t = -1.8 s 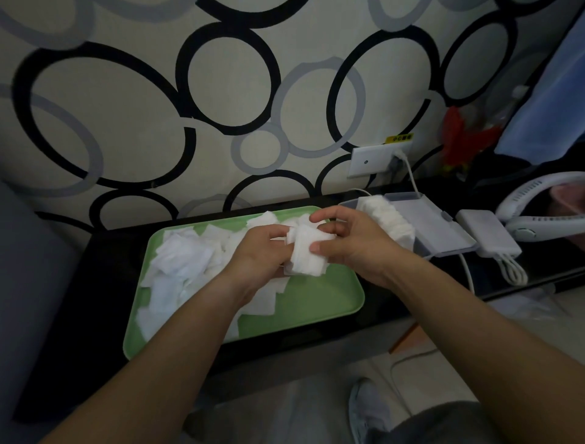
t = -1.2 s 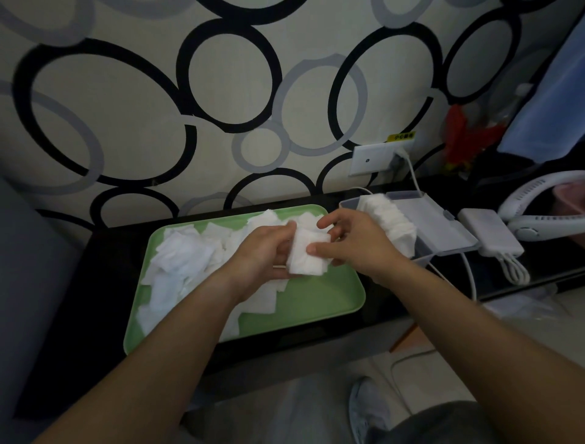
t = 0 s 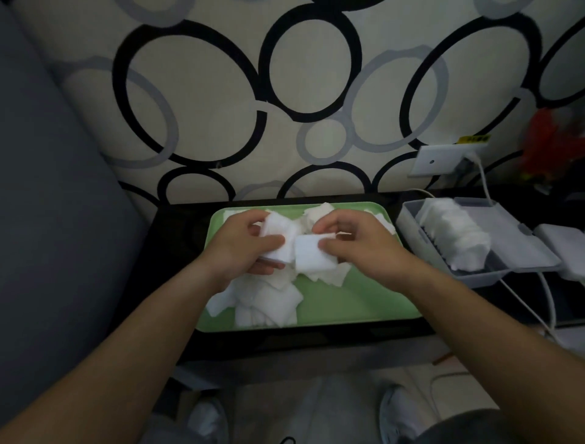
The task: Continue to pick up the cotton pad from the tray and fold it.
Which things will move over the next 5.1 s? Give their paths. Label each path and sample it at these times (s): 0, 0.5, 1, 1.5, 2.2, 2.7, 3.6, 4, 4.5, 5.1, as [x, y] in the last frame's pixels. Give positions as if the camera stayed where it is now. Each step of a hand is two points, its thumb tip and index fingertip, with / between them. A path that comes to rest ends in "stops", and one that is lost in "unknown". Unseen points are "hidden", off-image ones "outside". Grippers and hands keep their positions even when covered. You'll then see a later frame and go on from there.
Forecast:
stack of white cotton pads: [279, 238] [298, 254] [295, 246] [238, 227] [265, 245] [286, 249] [245, 218] [259, 233] [291, 238] [303, 232]
white cotton pad: hidden hidden hidden [270, 267] [278, 240] [292, 245] hidden hidden hidden hidden
white cotton pad: hidden hidden hidden hidden [275, 298] [275, 298] [279, 293] [304, 243] [304, 221] [309, 221]
left hand: [285, 239]/[283, 222] [303, 251]/[309, 237] [300, 238]/[300, 228] [239, 222]/[239, 212] [273, 246]/[272, 226] [281, 241]/[293, 230] [245, 213]/[246, 206] [264, 226]/[260, 216] [297, 228]/[301, 219] [306, 238]/[309, 218]
right hand: [321, 246]/[315, 234] [311, 248]/[314, 206] [299, 214]/[317, 203] [267, 287]/[270, 272] [283, 236]/[280, 218] [291, 246]/[296, 218] [284, 296]/[289, 272] [311, 242]/[308, 239] [311, 222]/[306, 217] [315, 223]/[317, 219]

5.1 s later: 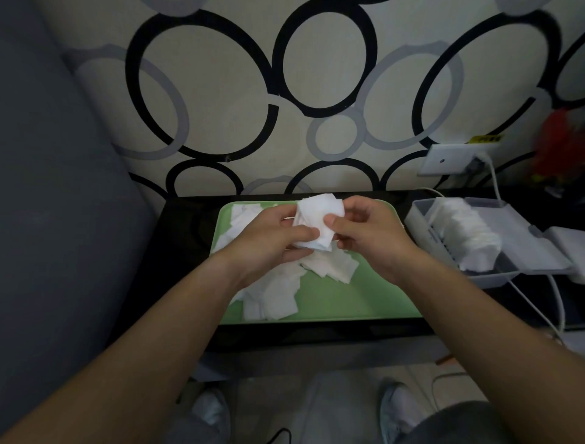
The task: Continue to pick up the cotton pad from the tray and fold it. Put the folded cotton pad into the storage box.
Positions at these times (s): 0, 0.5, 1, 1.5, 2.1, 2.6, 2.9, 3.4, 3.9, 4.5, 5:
stack of white cotton pads: [314, 227] [314, 225] [323, 229] [350, 232] [529, 210] [516, 249] [509, 251] [488, 262] [499, 262] hidden hidden
white cotton pad: [321, 217] [340, 193] [325, 226] hidden hidden hidden hidden hidden hidden hidden hidden
left hand: [317, 234]/[321, 214] [307, 234]/[313, 214] [312, 240]/[322, 217] [354, 235]/[356, 220] [461, 239]/[465, 236] [507, 283]/[473, 257] [495, 284]/[467, 255] [491, 274]/[469, 261] [491, 269]/[472, 258] [356, 230]/[359, 230] [340, 223]/[346, 227]
right hand: [326, 219]/[328, 215] [353, 191]/[347, 193] [334, 219]/[330, 219] [355, 225]/[359, 196] [523, 214]/[530, 201] [514, 255]/[520, 243] [509, 256]/[513, 244] [491, 260]/[469, 248] [519, 235]/[489, 229] [393, 244]/[392, 232] [383, 251]/[394, 220]

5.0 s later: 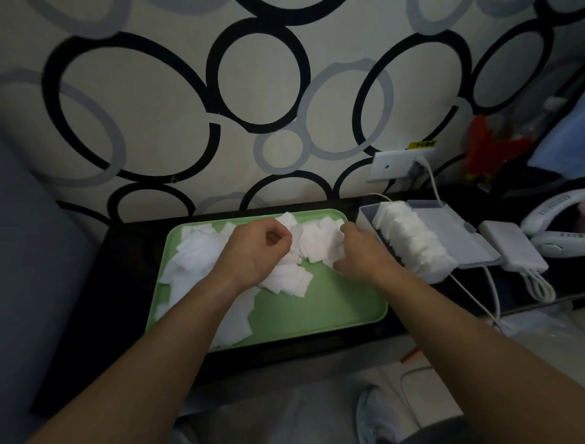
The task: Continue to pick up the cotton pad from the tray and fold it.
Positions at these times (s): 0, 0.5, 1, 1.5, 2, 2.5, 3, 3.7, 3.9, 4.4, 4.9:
stack of white cotton pads: [336, 251] [342, 253] [321, 260] [301, 253] [279, 240] [287, 246] [309, 249] [234, 237] [225, 235] [227, 235] [234, 236]
white cotton pad: hidden [324, 292] [324, 292] [324, 292] [318, 294] [311, 251] [313, 248] hidden hidden hidden hidden
left hand: [288, 239]/[293, 242] [322, 259]/[318, 239] [313, 256]/[312, 249] [301, 250]/[301, 241] [279, 230]/[276, 224] [294, 237]/[293, 235] [305, 238]/[310, 237] [232, 229]/[231, 223] [222, 228]/[220, 222] [222, 228]/[221, 221] [230, 228]/[228, 221]
right hand: [335, 260]/[344, 229] [330, 271]/[336, 255] [307, 273]/[319, 261] [320, 240]/[328, 255] [323, 297]/[321, 287] [309, 268]/[309, 240] [309, 259]/[312, 255] [291, 260]/[287, 261] [271, 279]/[280, 263] [283, 250]/[285, 248] [326, 257]/[334, 254]

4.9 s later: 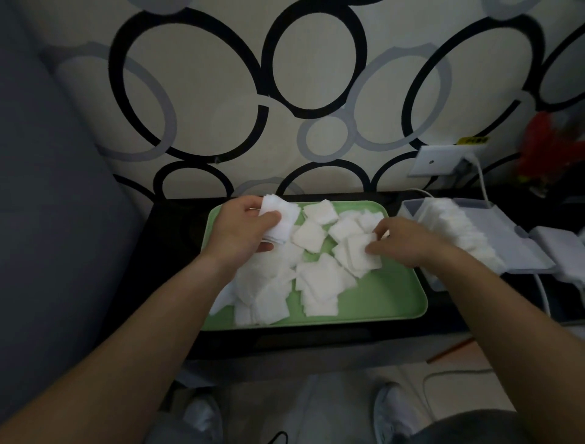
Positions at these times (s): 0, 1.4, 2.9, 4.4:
stack of white cotton pads: [279, 219] [289, 231] [301, 225] [350, 240]
white cotton pad: [322, 277] [317, 256] hidden hidden
left hand: [276, 210]/[274, 204] [289, 225]/[289, 220] [300, 220]/[299, 210] [354, 241]/[355, 229]
right hand: [367, 248]/[375, 246] [326, 247]/[329, 252] [323, 282]/[316, 245] [350, 235]/[347, 210]

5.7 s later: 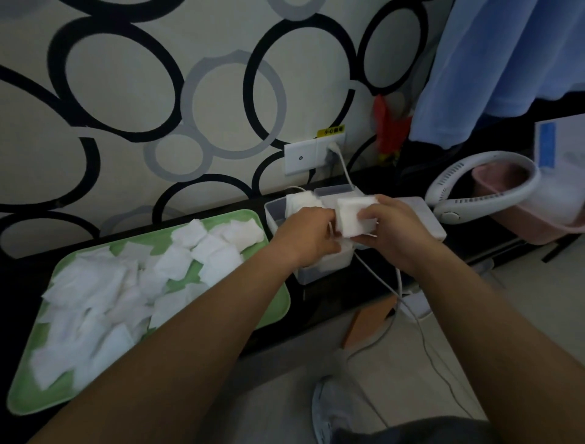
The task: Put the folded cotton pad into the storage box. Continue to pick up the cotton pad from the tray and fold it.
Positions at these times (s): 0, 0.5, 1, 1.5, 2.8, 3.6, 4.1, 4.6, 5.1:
stack of white cotton pads: [356, 216] [340, 234] [337, 241] [329, 245] hidden hidden hidden hidden hidden
stack of white cotton pads: hidden hidden hidden hidden hidden [224, 267] [221, 263] [176, 256] [157, 248]
white cotton pad: hidden hidden hidden hidden hidden hidden hidden [199, 280] [218, 272]
left hand: [342, 246]/[336, 229] [327, 245]/[323, 202] [319, 238]/[312, 197] [335, 228]/[302, 195] [333, 235]/[306, 199] [217, 226]/[220, 220] [164, 253]/[168, 252] [183, 261]/[181, 241] [161, 246]/[162, 237]
right hand: [358, 215]/[352, 204] [346, 234]/[348, 226] [344, 237]/[339, 236] [349, 236]/[326, 233] [329, 264]/[315, 260] [253, 239]/[245, 240] [222, 271]/[227, 241] [181, 247]/[182, 248] [222, 277]/[229, 255]

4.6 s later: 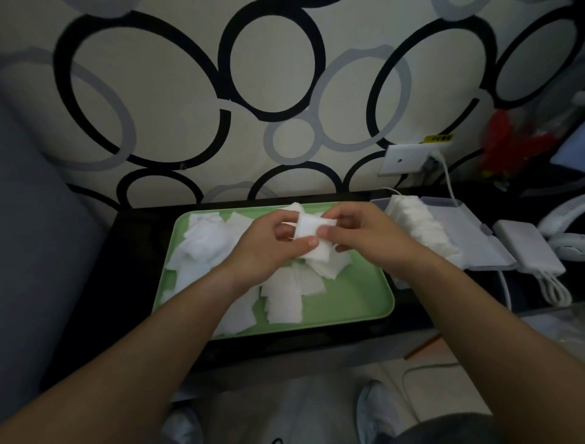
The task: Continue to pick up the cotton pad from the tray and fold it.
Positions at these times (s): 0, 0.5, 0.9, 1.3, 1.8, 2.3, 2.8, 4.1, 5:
stack of white cotton pads: [314, 236] [287, 225] [284, 225] [287, 227] [282, 229] [307, 236] [310, 233] [289, 235] [293, 237]
white cotton pad: [329, 263] [323, 257] [322, 264] [318, 265] [335, 230] [317, 234] hidden hidden hidden
white cotton pad: hidden hidden hidden hidden hidden hidden hidden [321, 233] [304, 227]
left hand: [314, 241]/[309, 222] [287, 223]/[287, 215] [285, 221]/[284, 212] [286, 224]/[287, 216] [283, 228]/[278, 218] [306, 238]/[310, 227] [307, 218]/[310, 225] [289, 236]/[283, 228] [302, 237]/[309, 232]
right hand: [317, 229]/[317, 230] [328, 264]/[337, 244] [329, 265]/[336, 259] [323, 263]/[324, 247] [340, 220]/[343, 220] [317, 232]/[323, 214] [313, 224]/[328, 224] [327, 241]/[322, 220] [309, 230]/[314, 228]

